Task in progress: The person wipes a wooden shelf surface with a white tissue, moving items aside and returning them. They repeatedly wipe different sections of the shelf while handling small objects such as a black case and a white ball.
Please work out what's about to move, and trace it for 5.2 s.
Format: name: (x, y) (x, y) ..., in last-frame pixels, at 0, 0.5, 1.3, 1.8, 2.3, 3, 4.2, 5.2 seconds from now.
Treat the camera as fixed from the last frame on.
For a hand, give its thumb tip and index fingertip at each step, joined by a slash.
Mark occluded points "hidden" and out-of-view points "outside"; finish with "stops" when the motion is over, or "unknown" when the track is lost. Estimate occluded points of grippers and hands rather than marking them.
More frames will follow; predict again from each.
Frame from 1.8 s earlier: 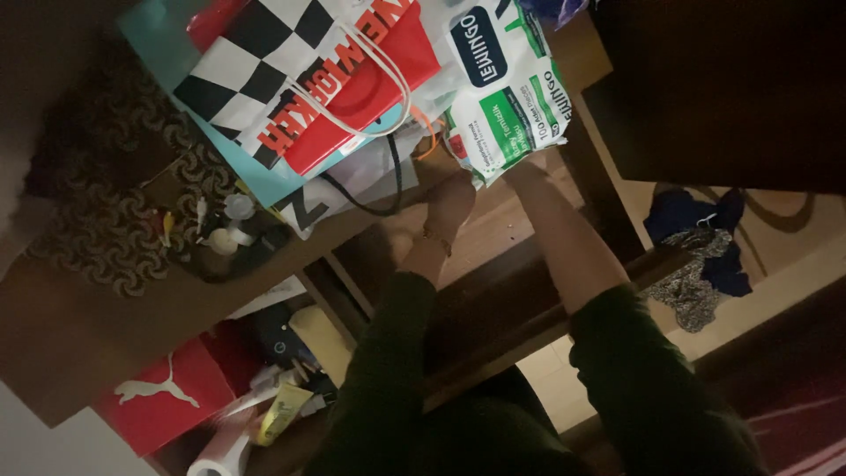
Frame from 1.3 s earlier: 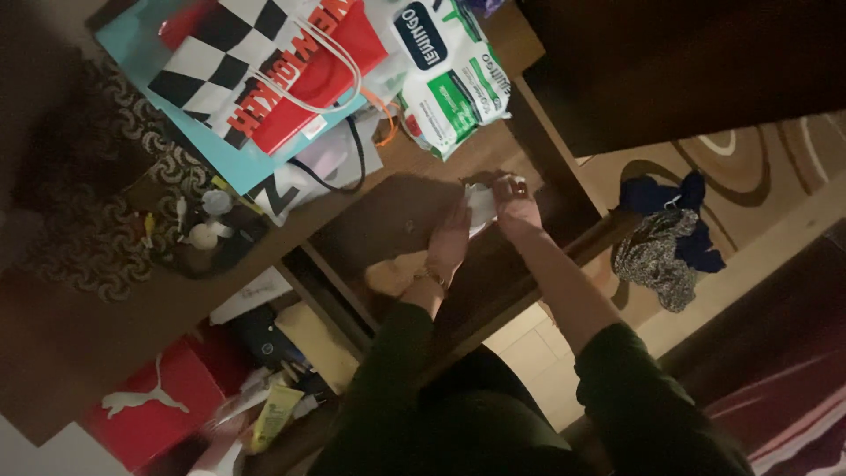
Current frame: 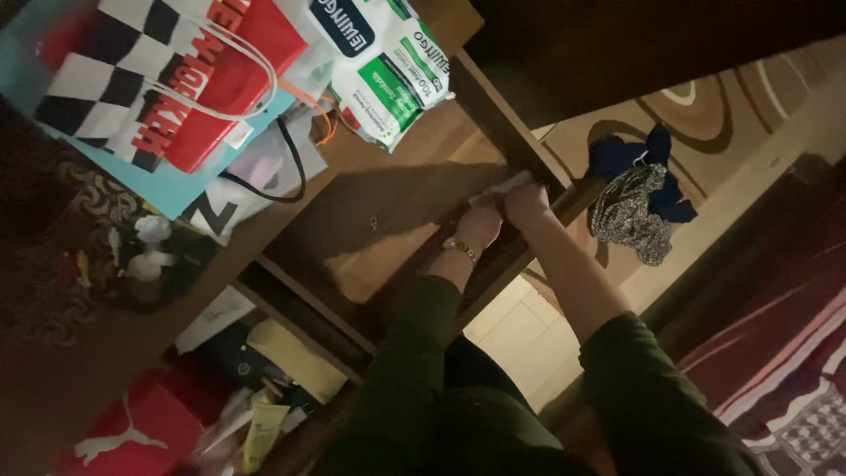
white wet wipe: (505, 186) (455, 222) (426, 240) (388, 189) (387, 218) (403, 251) (391, 256) (370, 257)
left hand: (501, 206)/(496, 201) (464, 243)/(459, 238) (416, 240)/(424, 219) (376, 216)/(378, 215) (376, 226)/(377, 236) (388, 247)/(387, 262) (409, 276)/(403, 282) (374, 282)/(360, 277)
right hand: (509, 199)/(517, 206) (478, 230)/(483, 239) (428, 237)/(428, 232) (405, 195)/(405, 193) (401, 222)/(410, 227) (396, 242)/(401, 240) (419, 245)/(430, 241) (428, 240)/(436, 244)

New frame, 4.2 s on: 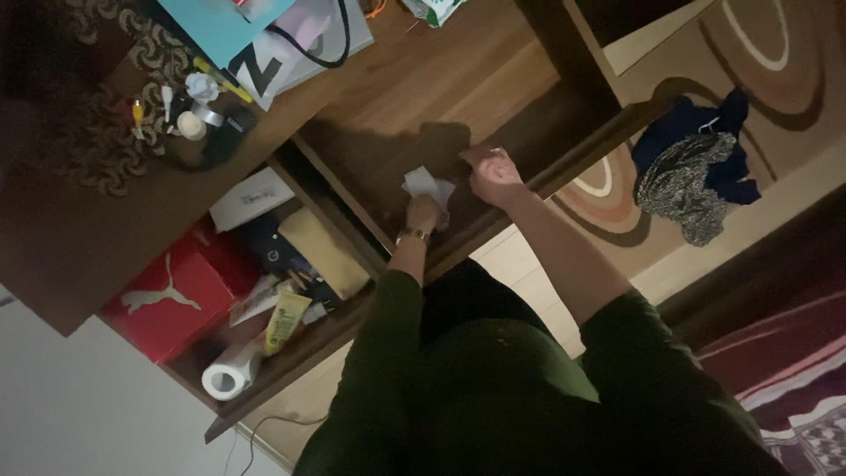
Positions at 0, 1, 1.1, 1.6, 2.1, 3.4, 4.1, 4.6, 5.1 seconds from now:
white wet wipe: (427, 188) (409, 168) (409, 170) (408, 179) (408, 179) (408, 179) (408, 179) (408, 179) (409, 171)
left hand: (442, 208)/(436, 215) (410, 191)/(397, 186) (409, 190)/(399, 180) (361, 185)/(354, 170) (292, 241)/(288, 237) (262, 305)/(247, 295) (297, 261)/(292, 255) (341, 210)/(331, 197) (413, 194)/(407, 179)
right hand: (459, 169)/(471, 166) (467, 170)/(475, 177) (472, 167)/(478, 168) (360, 179)/(369, 177) (315, 224)/(318, 223) (270, 274)/(271, 264) (315, 228)/(309, 218) (362, 183)/(361, 174) (418, 201)/(418, 193)

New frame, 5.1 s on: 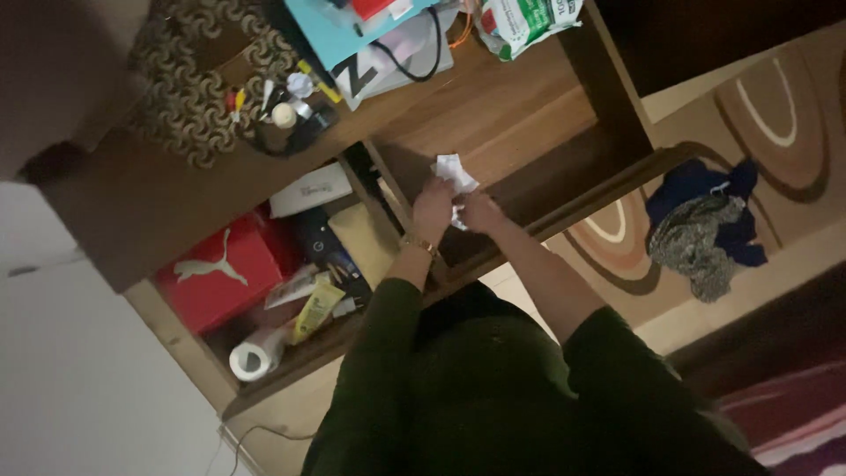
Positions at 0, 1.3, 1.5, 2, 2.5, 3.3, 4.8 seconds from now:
white wet wipe: (455, 180) (482, 201) (494, 189) (456, 202) (405, 151) (459, 112) hidden
left hand: (454, 201)/(451, 187) (468, 188)/(467, 198) (477, 186)/(478, 196) (450, 183)/(447, 191) (441, 147)/(396, 156) (478, 150)/(457, 106) (450, 254)/(438, 262)
right hand: (456, 209)/(456, 203) (476, 240)/(483, 240) (490, 228)/(494, 232) (459, 236)/(467, 242) (439, 233)/(452, 234) (462, 202)/(471, 209) (450, 242)/(458, 254)

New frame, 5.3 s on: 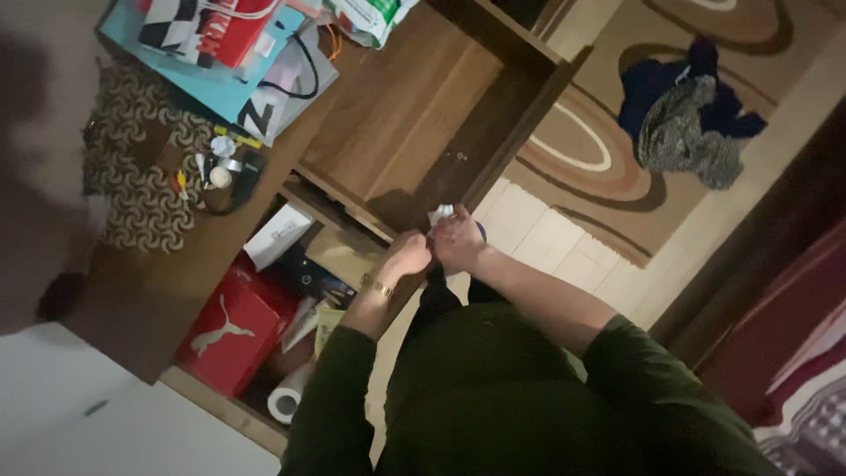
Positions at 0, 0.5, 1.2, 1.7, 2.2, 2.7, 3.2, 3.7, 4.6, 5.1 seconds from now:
white wet wipe: (442, 216) (489, 155) (532, 79) (522, 42) (436, 1) (462, 68) (471, 130) (448, 165) (442, 139) (442, 176)
left hand: (424, 251)/(420, 248) (479, 200)/(475, 199) (512, 141)/(514, 135) (504, 94)/(506, 92) (454, 45)/(448, 44) (458, 81)/(454, 79) (454, 141)/(449, 139) (434, 169)/(434, 171) (427, 161)/(429, 144) (440, 181)/(436, 172)
right hand: (430, 243)/(441, 242) (483, 180)/(487, 184) (518, 105)/(531, 97) (507, 80)/(519, 51) (441, 46)/(445, 15) (486, 81)/(490, 74) (490, 133)/(489, 138) (465, 177)/(470, 179) (475, 149)/(476, 136) (449, 183)/(443, 163)

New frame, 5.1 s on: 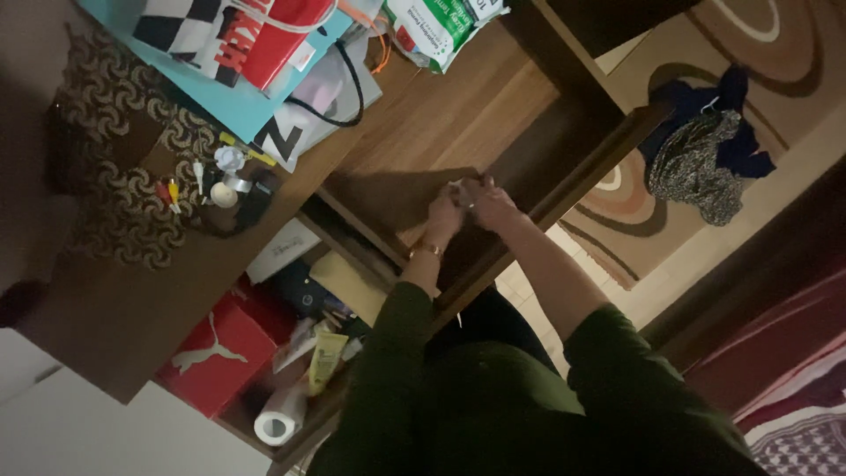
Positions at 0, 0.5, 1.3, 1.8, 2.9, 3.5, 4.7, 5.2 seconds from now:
white wet wipe: (463, 196) (456, 205) (467, 196) (474, 191) (458, 191) hidden (436, 249) (457, 205)
left hand: (460, 203)/(457, 190) (433, 198)/(430, 186) (435, 195)/(435, 207) (431, 189)/(433, 197) (438, 182)/(433, 175) (432, 188)/(432, 188) (432, 189)/(432, 182) (442, 189)/(443, 192)
right hand: (469, 204)/(466, 181) (465, 201)/(470, 194) (460, 197)/(457, 200) (472, 186)/(486, 179) (464, 179)/(466, 187) (461, 237)/(473, 237) (438, 246)/(435, 241) (454, 203)/(447, 191)

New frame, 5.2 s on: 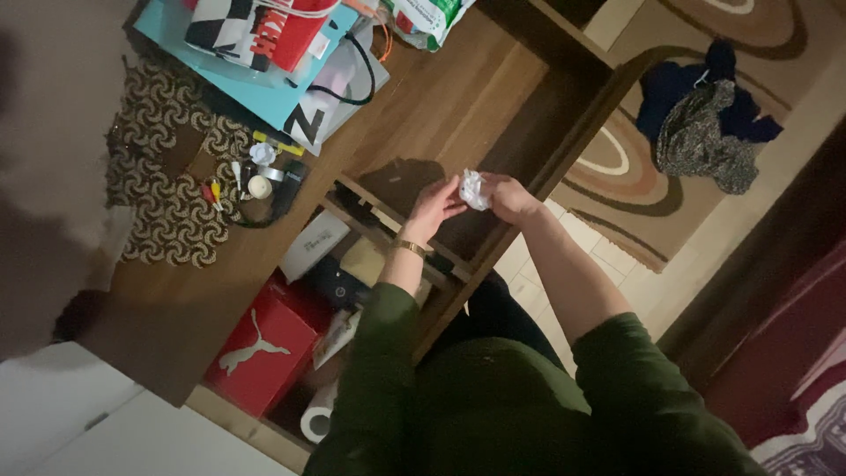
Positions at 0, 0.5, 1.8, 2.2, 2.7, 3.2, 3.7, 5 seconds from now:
white wet wipe: (475, 189) (463, 173) (484, 88) hidden hidden hidden hidden (354, 213)
left hand: (459, 174)/(460, 179) (465, 169)/(460, 171) (423, 181)/(422, 173) (379, 165)/(384, 183) (381, 176)/(386, 188) (386, 182)/(391, 194) (418, 218)/(422, 228) (351, 218)/(354, 214)
right hand: (472, 186)/(464, 178) (469, 172)/(468, 166) (484, 85)/(491, 88) (403, 122)/(403, 133) (373, 151)/(376, 161) (397, 186)/(399, 202) (440, 259)/(452, 251) (381, 198)/(405, 205)

